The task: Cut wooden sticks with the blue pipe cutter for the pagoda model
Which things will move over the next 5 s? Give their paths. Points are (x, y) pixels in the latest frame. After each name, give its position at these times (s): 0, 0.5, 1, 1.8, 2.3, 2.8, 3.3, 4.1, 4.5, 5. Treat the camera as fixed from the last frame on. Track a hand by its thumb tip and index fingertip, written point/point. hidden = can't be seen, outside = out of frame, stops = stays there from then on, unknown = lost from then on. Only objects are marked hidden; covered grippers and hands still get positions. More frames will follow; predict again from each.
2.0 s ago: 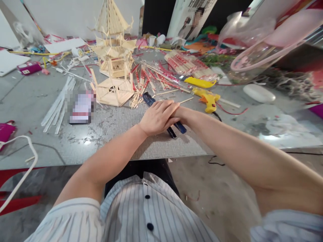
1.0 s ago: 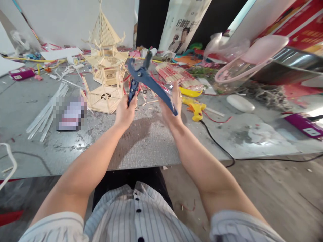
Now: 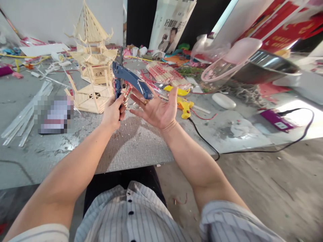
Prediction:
blue pipe cutter: (125, 75) (126, 76) (127, 78) (134, 116) (136, 126) (134, 124) stops
hexagonal wooden stick platform: (94, 97) (94, 97) (94, 97) (94, 97) (94, 97) (94, 97) (94, 97) (94, 97) (102, 108) (99, 108)
left hand: (123, 94)/(123, 101) (124, 95)/(122, 101) (124, 99)/(122, 102) (117, 123)/(114, 128) (121, 132)/(122, 127) (115, 125)/(118, 123) (88, 109)/(68, 86) (87, 105)/(94, 106) (77, 119)/(63, 102) (60, 107)/(48, 98)
right hand: (171, 85)/(137, 85) (178, 84)/(145, 81) (164, 82)/(151, 94) (145, 68)/(148, 74) unknown

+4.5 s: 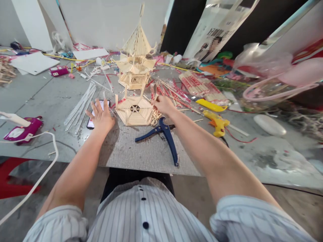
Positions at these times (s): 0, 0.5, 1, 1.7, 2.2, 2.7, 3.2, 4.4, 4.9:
wooden stick pagoda model: (136, 63) (136, 63) (136, 63) (136, 63) (136, 63) (135, 60) (136, 52) hidden (144, 52)
hexagonal wooden stick platform: (135, 110) (132, 110) (128, 112) stops
short cut wooden sticks: hidden hidden hidden (122, 116) (117, 118) (122, 124) stops
left hand: (113, 117)/(106, 101) (105, 106)/(95, 96) (115, 110)/(105, 99) (129, 117)/(120, 101) (126, 117)/(126, 115) (128, 122)/(130, 120) stops
right hand: (152, 102)/(152, 105) (150, 102)/(148, 104) (163, 108)/(162, 107) (166, 105)/(164, 104) (148, 83)/(147, 82) (142, 76)/(142, 82) (148, 60)/(146, 62) unknown

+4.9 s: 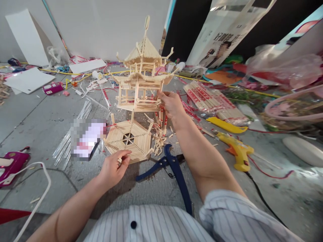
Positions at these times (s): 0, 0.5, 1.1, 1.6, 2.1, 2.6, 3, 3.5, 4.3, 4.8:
wooden stick pagoda model: (143, 77) (144, 78) (144, 77) (147, 78) (146, 77) (151, 79) (149, 77) (150, 78) (147, 77) (151, 78)
right hand: (154, 90)/(157, 98) (155, 94)/(155, 98) (154, 103)/(150, 99) (167, 100)/(164, 96) (154, 106)/(153, 107) (162, 90)/(160, 95) (157, 96)/(157, 96) (151, 106)/(152, 99) (143, 111)/(143, 102) (149, 107)/(149, 97)

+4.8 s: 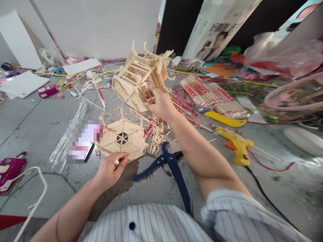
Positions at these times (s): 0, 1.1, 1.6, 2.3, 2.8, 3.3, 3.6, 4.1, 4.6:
wooden stick pagoda model: (141, 76) (135, 76) (131, 77) (152, 71) (151, 68) (144, 71) (142, 75) (137, 81) (137, 81)
right hand: (144, 105)/(143, 95) (136, 111)/(135, 107) (139, 114)/(138, 107) (147, 100)/(151, 97) (146, 99)/(150, 95) (146, 105)/(148, 99) (144, 109)/(146, 103) (150, 101)/(148, 102) (147, 96)/(146, 100)

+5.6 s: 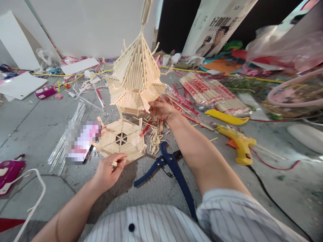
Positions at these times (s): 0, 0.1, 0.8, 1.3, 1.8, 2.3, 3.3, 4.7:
wooden stick pagoda model: (136, 81) (134, 81) (135, 81) (131, 77) (132, 74) (131, 73) (140, 75) (138, 74)
right hand: (147, 104)/(148, 103) (145, 104)/(146, 103) (143, 98)/(142, 104) (149, 81)/(141, 96) (169, 63)/(153, 79) (154, 98)/(149, 76) (148, 92)/(153, 80) (151, 97)/(152, 81)

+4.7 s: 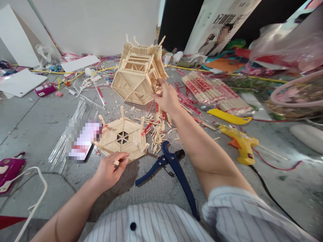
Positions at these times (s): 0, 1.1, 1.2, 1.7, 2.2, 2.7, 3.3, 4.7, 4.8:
right hand: (153, 95)/(154, 79) (150, 96)/(152, 83) (148, 99)/(150, 86) (146, 103)/(146, 90) (141, 108)/(140, 97) (140, 109)/(140, 101) (145, 104)/(143, 93) (148, 103)/(151, 97) (149, 103)/(151, 97)

